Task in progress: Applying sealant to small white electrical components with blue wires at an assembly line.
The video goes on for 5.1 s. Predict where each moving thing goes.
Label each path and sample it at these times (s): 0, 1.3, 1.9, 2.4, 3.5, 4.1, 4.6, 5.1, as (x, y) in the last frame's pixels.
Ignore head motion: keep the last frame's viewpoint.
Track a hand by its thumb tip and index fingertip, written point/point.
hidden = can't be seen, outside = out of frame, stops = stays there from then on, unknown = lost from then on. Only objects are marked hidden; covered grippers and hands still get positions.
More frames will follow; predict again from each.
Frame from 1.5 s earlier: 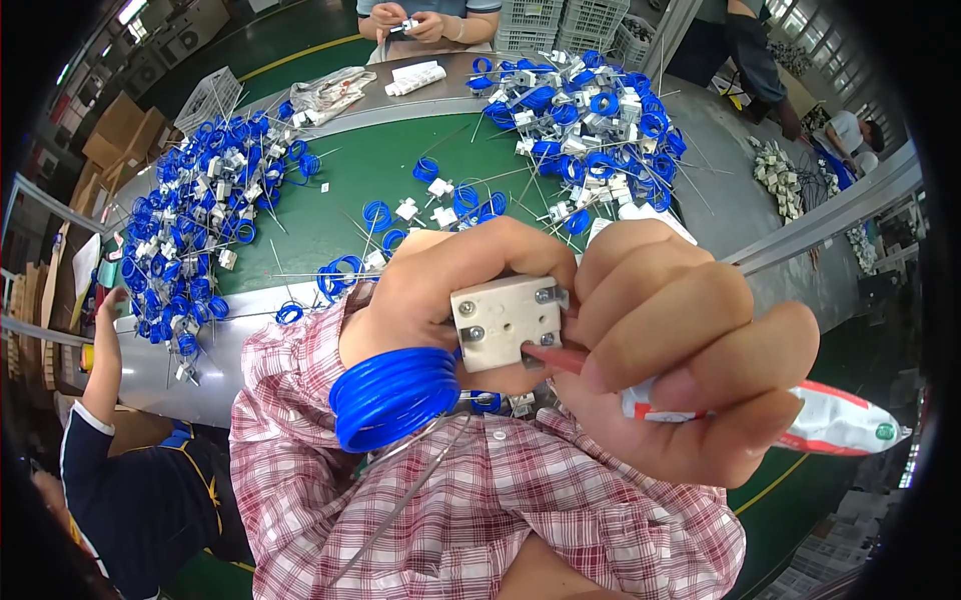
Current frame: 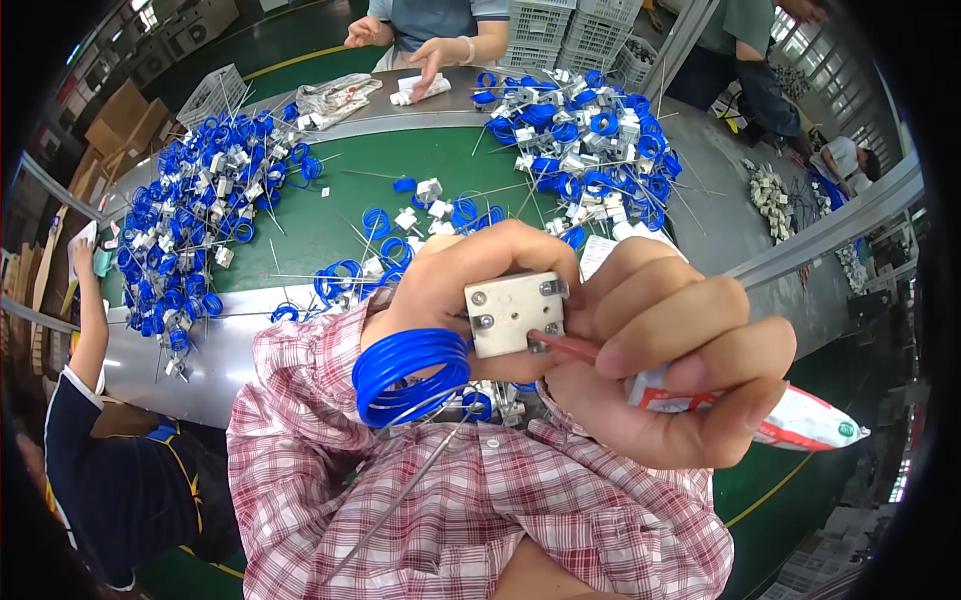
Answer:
red and white sealant tube: (724, 402) (709, 377) (676, 363) (680, 361) (724, 368) (680, 343) (655, 344) (669, 347)
red-stained white rag: hidden (664, 331) (660, 335) (681, 341) (659, 353) (641, 331) stops
left hand: (560, 370)/(567, 282) (444, 90)/(463, 62) (651, 320)/(651, 315) (679, 329)/(676, 323) (645, 311)/(646, 307) (355, 152)/(389, 133) (421, 200)/(444, 178) (403, 227)/(421, 208)
right hand: (779, 389)/(693, 378) (722, 363)/(705, 346) (687, 352)/(676, 337) (695, 359)/(682, 343) (739, 373)/(725, 350) (693, 334)/(683, 335) (668, 334)/(656, 330) (680, 339)/(667, 334)

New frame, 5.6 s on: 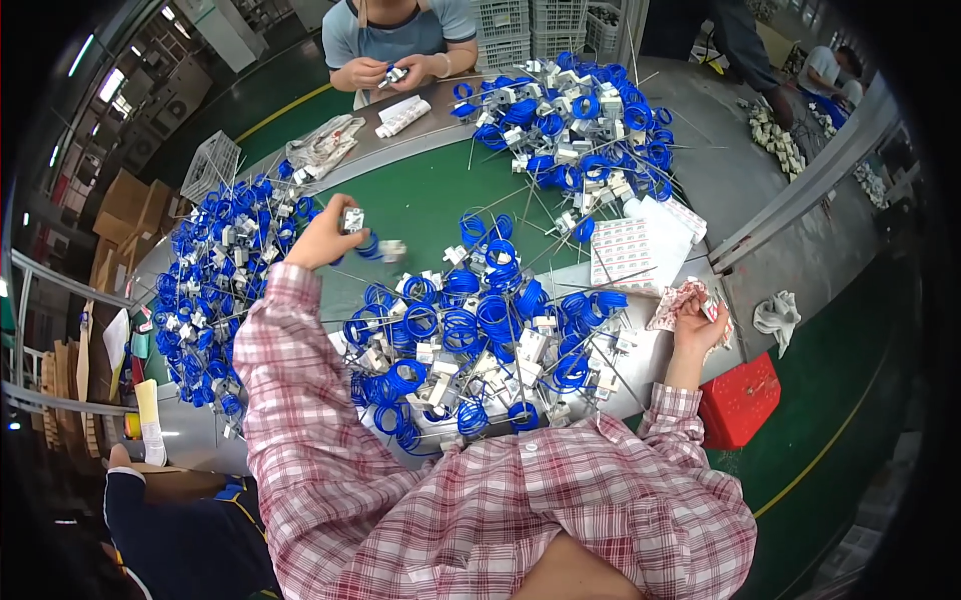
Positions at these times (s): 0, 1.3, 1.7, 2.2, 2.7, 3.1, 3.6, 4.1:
red and white sealant tube: (709, 310) (808, 496) hidden (902, 191) (677, 123) (695, 131) (700, 146) (786, 323)
white component with blue coil: (353, 220) (352, 290) (329, 253) (239, 298) (239, 345) (239, 325) (265, 323) (435, 418)
left hand: (366, 236)/(357, 207) (350, 307)/(356, 295) (334, 274)/(341, 247) (191, 313)/(202, 252) (229, 364)/(232, 302) (222, 354)/(237, 291) (245, 342)/(258, 289) (299, 407)/(470, 346)
right hand: (722, 298)/(710, 293) (749, 596)/outside unknown

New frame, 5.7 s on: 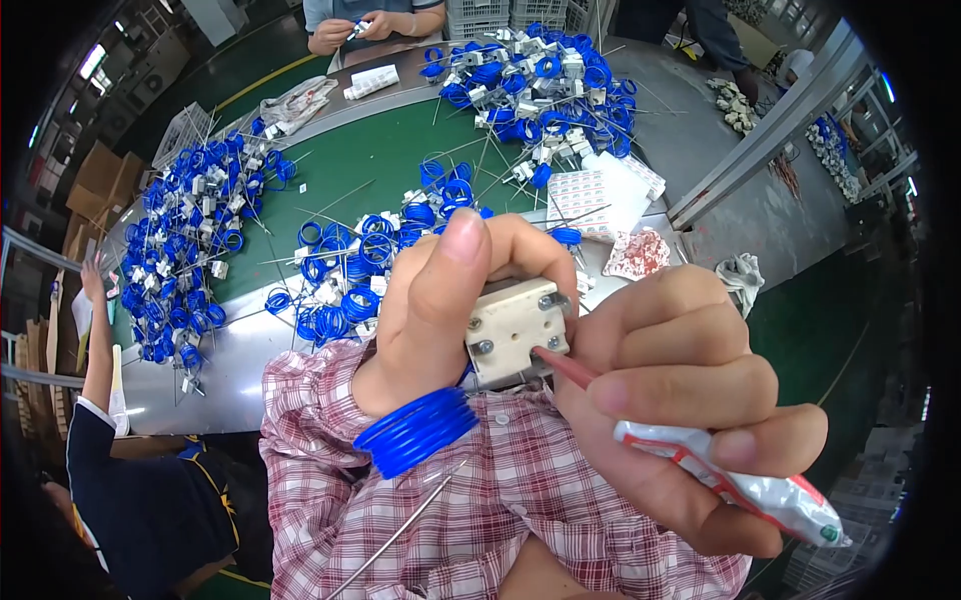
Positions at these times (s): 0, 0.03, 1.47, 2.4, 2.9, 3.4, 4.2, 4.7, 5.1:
red and white sealant tube: (706, 457) (708, 456) (763, 377) (681, 211) (806, 245) (772, 235) (749, 233) (730, 217) (766, 382)
white component with blue coil: (515, 333) (518, 328) (530, 327) (454, 268) (94, 247) hidden hidden hidden hidden
white component with blue coil: hidden hidden hidden hidden hidden (389, 210) (332, 165) (218, 183) (449, 293)
left hand: (428, 177)/(552, 297) (432, 174)/(552, 293) (490, 174)/(579, 298) (412, 170)/(501, 250) (95, 239)/(95, 237) (386, 213)/(393, 195) (313, 176)/(316, 174) (188, 269)/(200, 120) (365, 289)/(483, 198)
right hand: (756, 539)/(745, 430) (749, 539)/(744, 428) (835, 428)/(774, 351) (780, 211)/(685, 141) (834, 244)/(809, 226) (798, 228)/(770, 212) (773, 222)/(748, 209) (771, 206)/(729, 182) (837, 427)/(851, 347)

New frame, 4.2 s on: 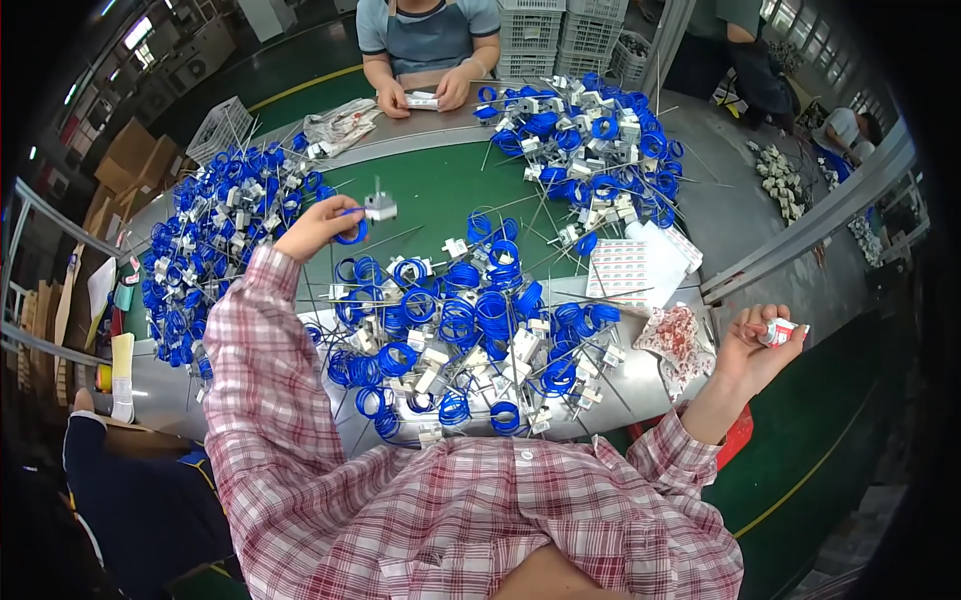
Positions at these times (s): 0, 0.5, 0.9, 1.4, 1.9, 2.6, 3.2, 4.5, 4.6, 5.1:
red and white sealant tube: (778, 331) (769, 339) (761, 526) (725, 539) (721, 521) (713, 529) (730, 473) (704, 438) (703, 439) (786, 350)
white component with blue coil: (378, 207) (277, 269) (526, 430) (569, 448) (577, 440) (585, 422) (580, 410) (535, 379) (529, 379) (310, 287)
left hand: (359, 217)/(361, 213) (248, 368)/(252, 179) (457, 435)/(567, 337) (470, 454)/(615, 387) (527, 446)/(612, 381) (474, 416)/(619, 367) (470, 399)/(613, 360) (441, 353)/(572, 338) (435, 353)/(569, 338) (289, 291)/(318, 245)
right hand: (801, 323)/(782, 309) (806, 331)/(775, 308) (808, 551)/(824, 523) (767, 578)/(804, 529) (766, 565)/(804, 499) (736, 591)/(795, 496) (771, 515)/(792, 437) (758, 482)/(779, 370) (755, 487)/(781, 371) (834, 360)/(813, 284)

